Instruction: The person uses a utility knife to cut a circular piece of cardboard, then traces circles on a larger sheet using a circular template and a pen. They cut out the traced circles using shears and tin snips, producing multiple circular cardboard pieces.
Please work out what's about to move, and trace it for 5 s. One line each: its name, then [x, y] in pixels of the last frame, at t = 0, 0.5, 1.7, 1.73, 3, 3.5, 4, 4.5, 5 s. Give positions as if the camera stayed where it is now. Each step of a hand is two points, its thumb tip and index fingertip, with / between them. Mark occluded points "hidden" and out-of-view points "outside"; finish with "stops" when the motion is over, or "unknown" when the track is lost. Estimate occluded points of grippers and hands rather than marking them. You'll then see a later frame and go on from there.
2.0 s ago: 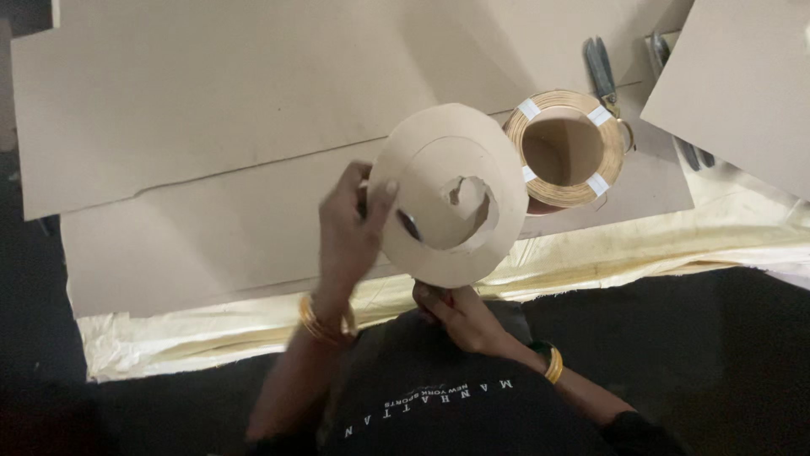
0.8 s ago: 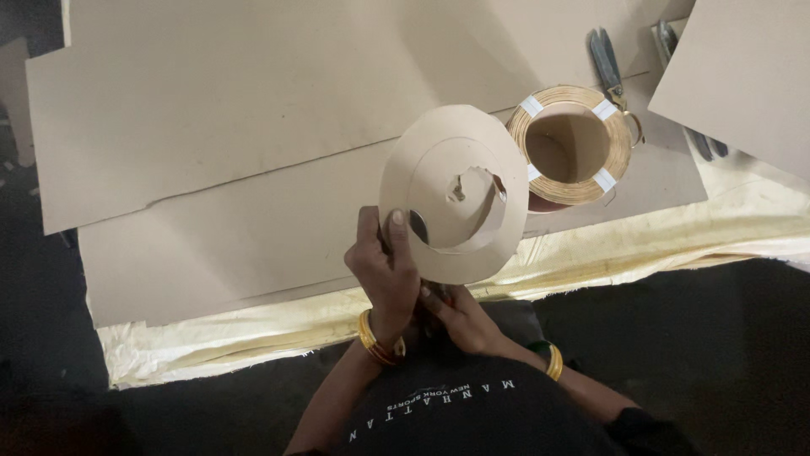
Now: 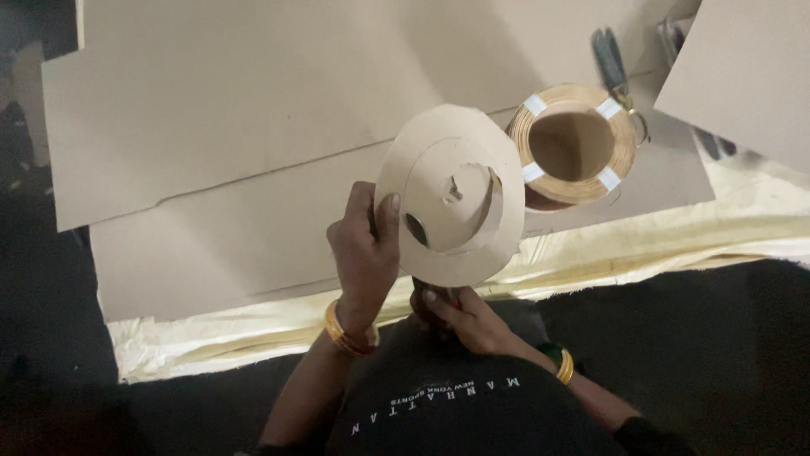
cardboard ring: [449, 194] [454, 185] [447, 189] [447, 190] [454, 194] [470, 188] stops
red-handled tin snips: [428, 270] [431, 262] [428, 263] [427, 264] [429, 263] [437, 262] [440, 254] [440, 251] [437, 258]
left hand: [394, 197]/[388, 207] [398, 201]/[395, 211] [397, 191]/[388, 201] [396, 190]/[389, 201] [392, 174]/[385, 188] [406, 190]/[401, 205] [412, 202]/[412, 213] [412, 181]/[405, 183] [413, 186]/[409, 196]
right hand: [426, 294]/[425, 304] [428, 287]/[420, 288] [427, 285]/[424, 290] [425, 287]/[424, 293] [423, 290]/[428, 303] [430, 286]/[426, 284] [434, 284]/[427, 261] [429, 275]/[431, 285] [429, 281]/[426, 284]

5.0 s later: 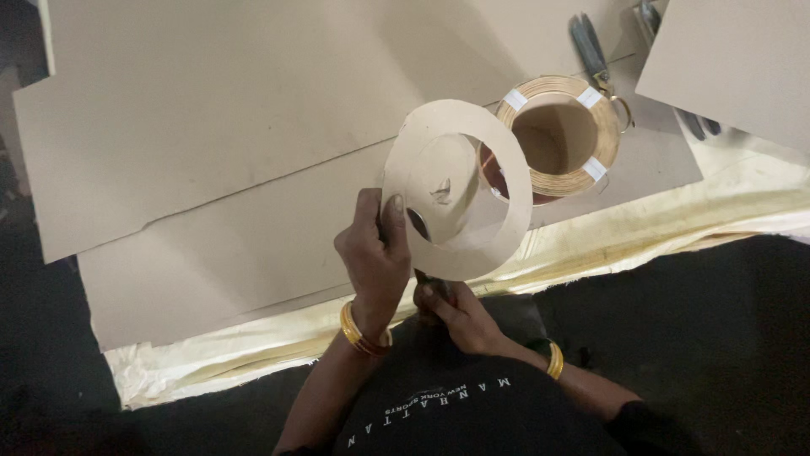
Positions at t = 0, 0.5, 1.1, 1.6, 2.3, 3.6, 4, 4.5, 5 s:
cardboard ring: [456, 189] [458, 192] [455, 179] [454, 187] [445, 190] [442, 184] [437, 189] [444, 188] [364, 142]
red-handled tin snips: [428, 263] [428, 262] [427, 259] [428, 258] [424, 259] [426, 263] [426, 260] [422, 264] [439, 193]
large brass-handled shears: [599, 75] [599, 75] [599, 75] [599, 75] [599, 75] [599, 75] [599, 75] [599, 75] [634, 62]
left hand: [395, 196]/[391, 206] [395, 212]/[396, 220] [388, 193]/[384, 210] [389, 204]/[391, 220] [384, 199]/[380, 221] [372, 196]/[373, 212] [372, 200]/[376, 217] [380, 216]/[384, 232] [352, 219]/[351, 209]
right hand: [422, 287]/[419, 290] [420, 288]/[413, 273] [422, 286]/[417, 288] [422, 280]/[419, 282] [414, 289]/[416, 287] [414, 289]/[415, 296] [412, 282]/[411, 284] [423, 284]/[414, 281] [589, 124]/[593, 94]

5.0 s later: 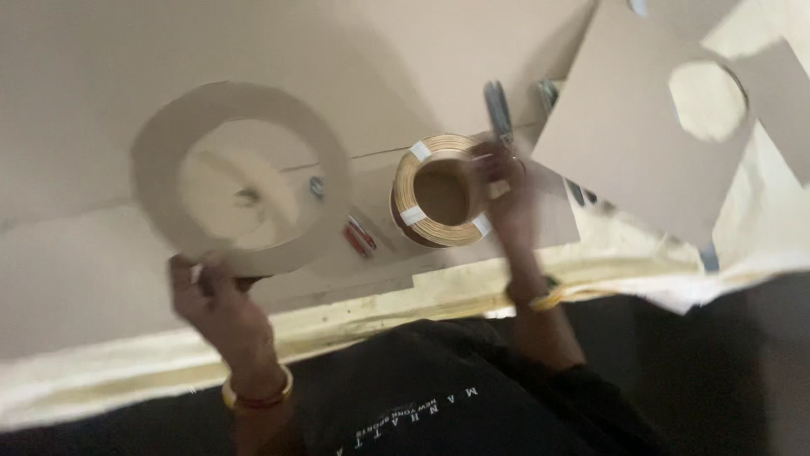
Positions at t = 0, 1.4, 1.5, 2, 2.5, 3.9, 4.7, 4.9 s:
cardboard ring: [240, 180] [235, 172] [232, 192] [173, 278] [120, 309] [182, 326] [196, 322] [184, 316]
large brass-handled shears: [505, 142] [386, 298] [345, 318] [156, 370] [170, 341] [323, 234] [322, 240] [315, 239]
left hand: [214, 257]/[219, 245] [185, 239]/[200, 231] [173, 250]/[192, 242] [132, 322]/[146, 318] [74, 347]/[88, 337] [145, 355]/[157, 356] [156, 344]/[166, 348] [146, 346]/[158, 347]
right hand: [479, 184]/[483, 159] [439, 313]/[431, 311] [396, 328]/[396, 328] [273, 370]/[251, 334] [292, 349]/[257, 304] [365, 264]/[348, 246] [360, 262]/[343, 249] [355, 266]/[339, 249]

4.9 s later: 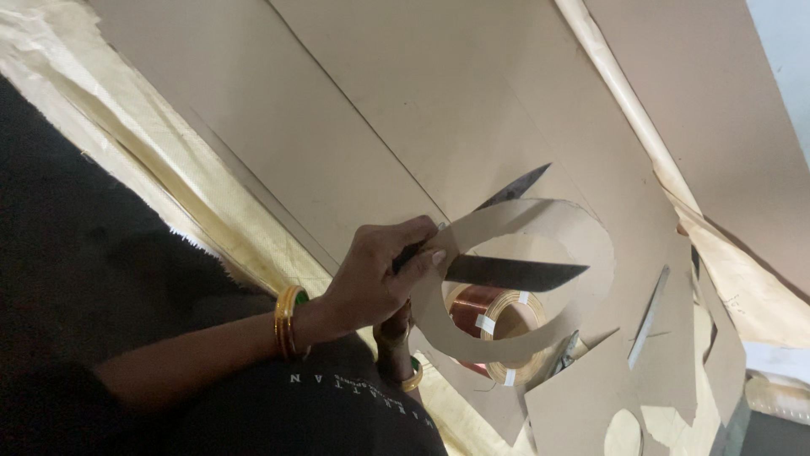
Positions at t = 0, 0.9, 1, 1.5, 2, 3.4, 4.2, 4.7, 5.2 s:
cardboard ring: [514, 280] [460, 152] [438, 151] [421, 282] [600, 365] [521, 249] [494, 233] stops
large brass-handled shears: [430, 266] [386, 236] [379, 229] [388, 220] stops
cardboard sheet with round hole: [601, 405] [601, 405] [601, 405] [601, 405] [601, 405] [518, 203] [487, 219] stops
left hand: [439, 252]/[433, 257] [367, 166]/[366, 179] [360, 162]/[354, 177] [367, 305]/[366, 300] [503, 339]/[497, 303] [387, 159]/[385, 151] [462, 247]/[486, 209] [454, 240]/[483, 205] [453, 240]/[489, 199]
right hand: [399, 301]/[399, 277] [371, 259]/[368, 273] [370, 257]/[374, 268] [471, 311]/[458, 300] [609, 397]/[603, 388] [553, 269]/[552, 262] [512, 247]/[526, 240] [566, 294]/[580, 281] [590, 246]/[593, 238]

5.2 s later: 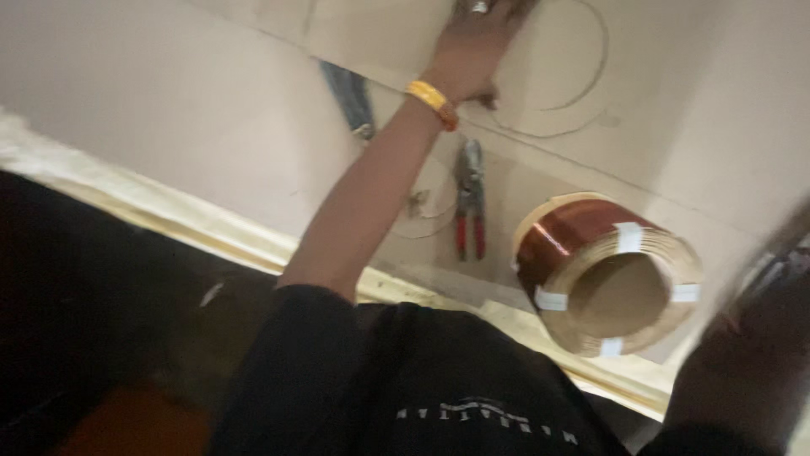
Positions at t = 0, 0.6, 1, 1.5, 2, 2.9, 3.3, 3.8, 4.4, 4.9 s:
cardboard ring: [554, 54] [556, 59] [559, 56] [572, 59] [567, 54] [569, 61] stops
blue-capped pen: hidden [652, 26] [654, 60] [668, 61] [665, 58] [579, 77] [626, 96] [630, 7] [604, 115] [614, 49]
left hand: [486, 103]/outside [489, 113]/outside [502, 117]/outside [510, 121]/outside [503, 122]/outside [504, 123]/outside [503, 122]/outside [501, 122]/outside [498, 110]/outside [518, 68]/outside
right hand: [750, 76]/[770, 44] [610, 2]/outside [609, 57]/[637, 15] [618, 56]/[647, 15] [624, 33]/[641, 5] [545, 48]/[550, 47] [582, 115]/[580, 106] [579, 18]/[576, 11] [598, 112]/[608, 94] [569, 67]/[571, 77]

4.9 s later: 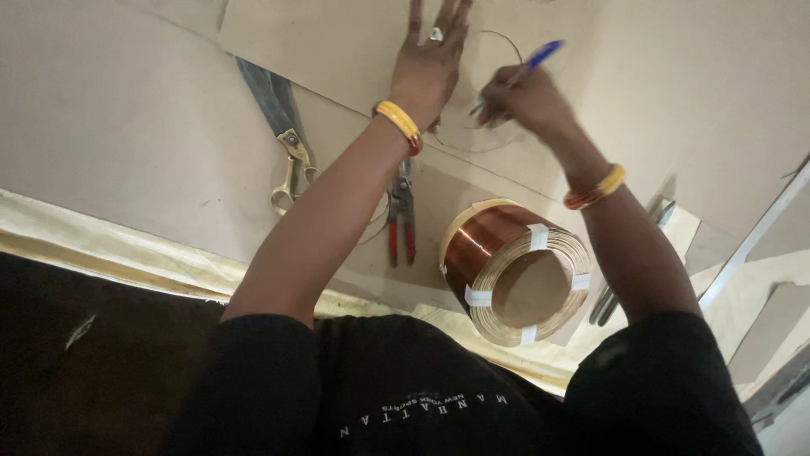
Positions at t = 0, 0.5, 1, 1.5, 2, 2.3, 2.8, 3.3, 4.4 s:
blue-capped pen: [520, 73] outside outside [563, 126] [504, 152] [499, 159] [575, 114] [409, 91] [615, 49]
left hand: [439, 83]/[461, 23] [480, 108]/[528, 94] [480, 111]/[527, 94] [524, 102]/[516, 44] [481, 93]/[516, 88] [479, 99]/[514, 93] [531, 99]/[535, 52] [452, 129]/[524, 103] [441, 129]/[544, 86]
right hand: [485, 86]/[486, 95] outside outside [550, 115]/[551, 109] [491, 153]/[494, 144] [477, 164]/[476, 150] [536, 136]/[539, 122] [428, 126]/[431, 106] [573, 58]/[574, 59]

